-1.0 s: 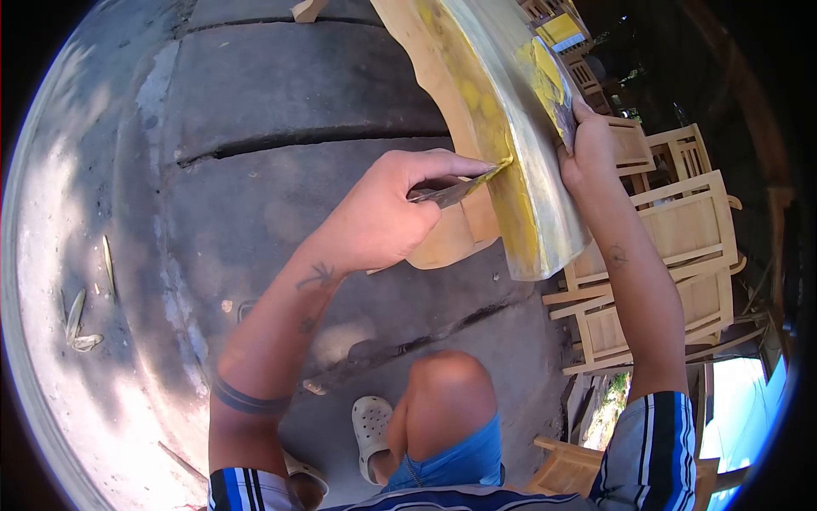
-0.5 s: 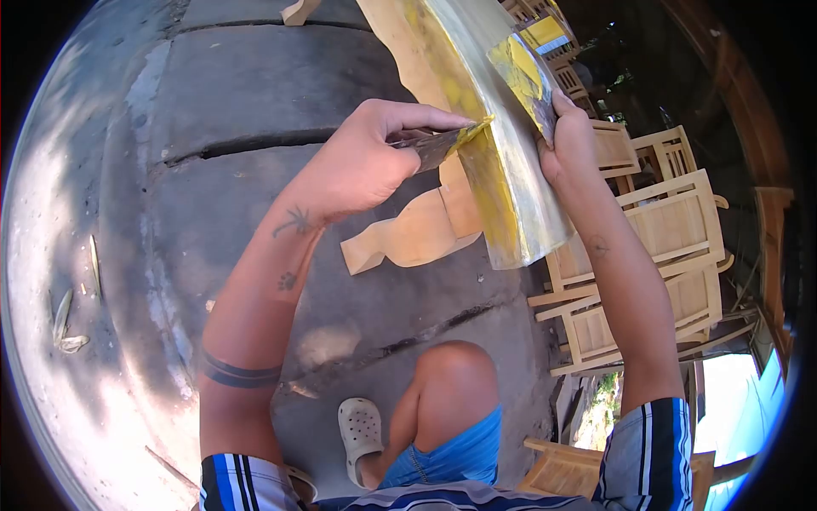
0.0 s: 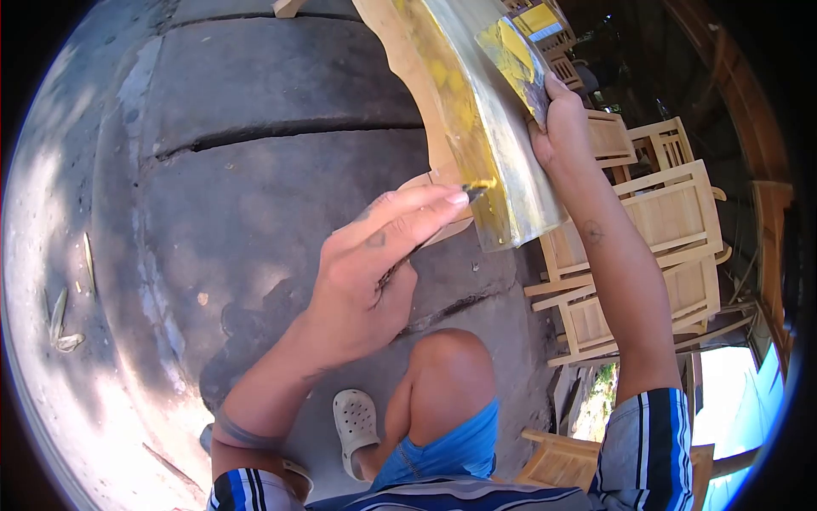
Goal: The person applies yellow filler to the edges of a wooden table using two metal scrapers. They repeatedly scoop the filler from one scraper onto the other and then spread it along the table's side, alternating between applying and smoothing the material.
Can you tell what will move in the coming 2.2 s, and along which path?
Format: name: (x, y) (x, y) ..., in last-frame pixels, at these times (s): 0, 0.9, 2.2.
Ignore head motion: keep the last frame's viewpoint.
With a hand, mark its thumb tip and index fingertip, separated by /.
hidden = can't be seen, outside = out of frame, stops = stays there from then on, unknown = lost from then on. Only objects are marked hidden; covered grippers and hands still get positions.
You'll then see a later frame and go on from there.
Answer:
narrow metal scraper with yellow-coated tip: (467, 194) (448, 235) (434, 200)
left hand: (390, 256)/(460, 199) (414, 286)/(453, 250) (398, 223)/(457, 176)

